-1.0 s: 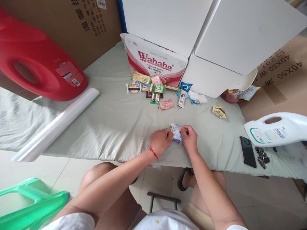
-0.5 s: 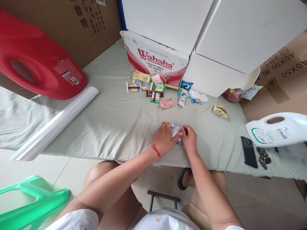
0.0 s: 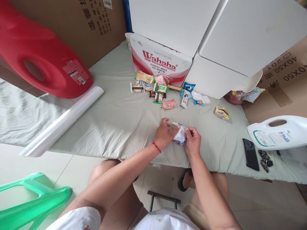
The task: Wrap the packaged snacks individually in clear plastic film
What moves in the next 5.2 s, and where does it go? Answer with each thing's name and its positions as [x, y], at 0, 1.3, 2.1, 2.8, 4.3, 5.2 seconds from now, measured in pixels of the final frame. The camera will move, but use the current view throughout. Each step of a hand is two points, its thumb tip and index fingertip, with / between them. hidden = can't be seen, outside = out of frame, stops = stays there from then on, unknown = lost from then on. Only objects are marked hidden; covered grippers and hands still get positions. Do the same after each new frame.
blue snack packet wrapped in clear film: [179, 134] [185, 143] [240, 120] stops
sheet of clear plastic film: [197, 96] [197, 96] [197, 96] [188, 114] [187, 133] [196, 136]
left hand: [178, 127]/[173, 125] [184, 139]/[181, 138] [179, 134]/[178, 134] [179, 121]/[176, 123] [186, 129]/[184, 133] [196, 142]/[193, 141]
right hand: [186, 127]/[185, 131] [186, 150]/[187, 139] unknown

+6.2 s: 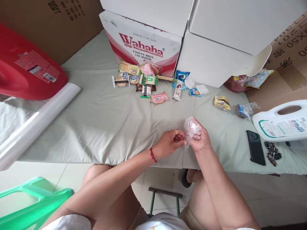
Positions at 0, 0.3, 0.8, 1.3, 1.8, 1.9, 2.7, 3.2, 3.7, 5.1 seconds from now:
sheet of clear plastic film: [191, 130] [181, 125] [175, 121] [179, 124] [176, 119] [176, 119] [177, 126] [175, 126] [180, 121] [179, 124]
left hand: [189, 143]/[185, 140] [182, 129]/[179, 131] [178, 125]/[174, 125] [180, 126]/[177, 130] [177, 124]/[176, 127] [176, 124]/[176, 127] [173, 117]/[173, 125] [177, 125]/[174, 124] [180, 127]/[177, 129] [184, 125]/[178, 128]
right hand: [193, 117]/[195, 124] [195, 117]/[191, 119] [180, 129]/[180, 129] [183, 124]/[183, 127] [178, 129]/[177, 130] [179, 128]/[178, 129] [184, 131]/[184, 132] [195, 120]/[185, 125] [183, 126]/[182, 127] [184, 129]/[182, 130]

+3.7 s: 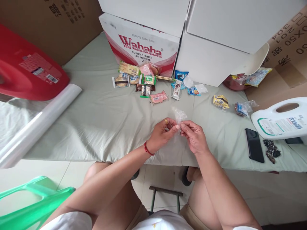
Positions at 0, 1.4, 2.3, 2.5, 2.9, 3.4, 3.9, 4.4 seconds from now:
sheet of clear plastic film: [179, 119] [178, 122] [183, 120] [184, 111] [176, 108] [190, 122] [201, 132] [191, 129]
left hand: [179, 125]/[175, 127] [182, 123]/[177, 126] [179, 120]/[172, 123] [171, 114]/[164, 116] [157, 103]/[149, 106] [168, 114]/[161, 115] [169, 112]/[164, 110] [174, 117]/[170, 122]
right hand: [182, 124]/[181, 125] [182, 127]/[181, 128] [194, 122]/[194, 123] [202, 121]/[203, 121] [201, 123]/[196, 120] [208, 117]/[209, 118] [223, 124]/[218, 126] [229, 123]/[226, 124]

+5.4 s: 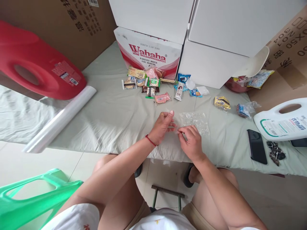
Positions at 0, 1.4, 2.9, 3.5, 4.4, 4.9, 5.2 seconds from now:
sheet of clear plastic film: [191, 123] [192, 116] [180, 141] [181, 129] [183, 123] [182, 122] [179, 122]
left hand: [174, 110]/[171, 117] [179, 124]/[177, 126] [167, 150]/[168, 137] [164, 140]/[168, 145] [158, 126]/[162, 131] [159, 126]/[164, 131] [158, 129]/[165, 130]
right hand: [180, 132]/[177, 133] [207, 124]/[205, 125] [191, 120]/[194, 123] [201, 114]/[204, 114] [205, 125]/[204, 125] [203, 119]/[201, 118] [184, 123]/[183, 124]

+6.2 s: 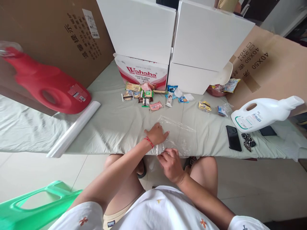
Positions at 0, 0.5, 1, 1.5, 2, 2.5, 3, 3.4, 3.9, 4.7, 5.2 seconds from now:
sheet of clear plastic film: [177, 136] [176, 139] [176, 138] [179, 135] [180, 136] [176, 136] [174, 133] [172, 133] [165, 134] stops
white and brown snack bar: [169, 100] [169, 100] [169, 100] [169, 100] [169, 100] [169, 100] [169, 100] [169, 100] [171, 97] [168, 129] [168, 129]
yellow snack bar with green ends: [160, 92] [160, 92] [160, 92] [160, 92] [160, 92] [160, 92] [160, 92] [160, 92] [160, 92] [160, 92] [169, 96]
flat light blue snack packet: [167, 96] [167, 96] [167, 96] [167, 96] [167, 96] [167, 96] [167, 96] [167, 96] [167, 96] [169, 98] [172, 100]
left hand: [168, 132]/[163, 130] [168, 137]/[164, 129] [162, 144]/[164, 130] [163, 140]/[165, 130] [163, 134]/[165, 128] [165, 126]/[163, 128] [163, 131]/[162, 123] [161, 128]/[160, 120] [160, 128]/[160, 120] [155, 126]/[157, 119] [156, 126]/[157, 119]
right hand: [160, 161]/[156, 159] [177, 166]/[171, 161] [198, 148]/[194, 150] [206, 141]/[201, 143] [173, 154]/[170, 151] [155, 157]/[155, 158] [166, 143]/[164, 135] [188, 122]/[189, 120] [171, 103]/[173, 103] [164, 101]/[163, 97] [167, 98]/[170, 99]

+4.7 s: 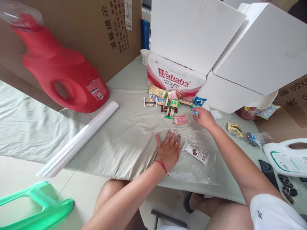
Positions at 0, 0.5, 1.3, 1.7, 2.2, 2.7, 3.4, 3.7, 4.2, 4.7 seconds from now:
sheet of clear plastic film: [194, 160] [194, 160] [194, 160] [194, 160] [194, 160] [194, 160] [195, 157] [195, 159] [186, 162] [188, 165]
white and brown snack bar: [196, 153] [196, 153] [192, 150] [196, 147] [208, 146] [192, 155] [202, 158] [202, 158] [193, 158] [194, 156]
yellow snack bar with green ends: [186, 103] [199, 110] [190, 143] [194, 142] [208, 140] [186, 146] [194, 149] [190, 148] stops
left hand: [181, 146]/[183, 135] [182, 146]/[182, 135] [179, 144]/[180, 134] [179, 144]/[181, 134] [180, 144]/[180, 134] [176, 142]/[176, 133] [185, 152]/[189, 148] [179, 145]/[177, 129] [171, 147]/[177, 150] [161, 149]/[164, 153]
right hand: [193, 115]/[192, 110] [199, 113]/[200, 114] [190, 155]/[189, 142] [195, 151]/[194, 138] [208, 150]/[204, 140] [190, 156]/[184, 144] [191, 132]/[189, 129] [196, 145]/[190, 145] [198, 161]/[189, 156] [209, 174]/[205, 170]

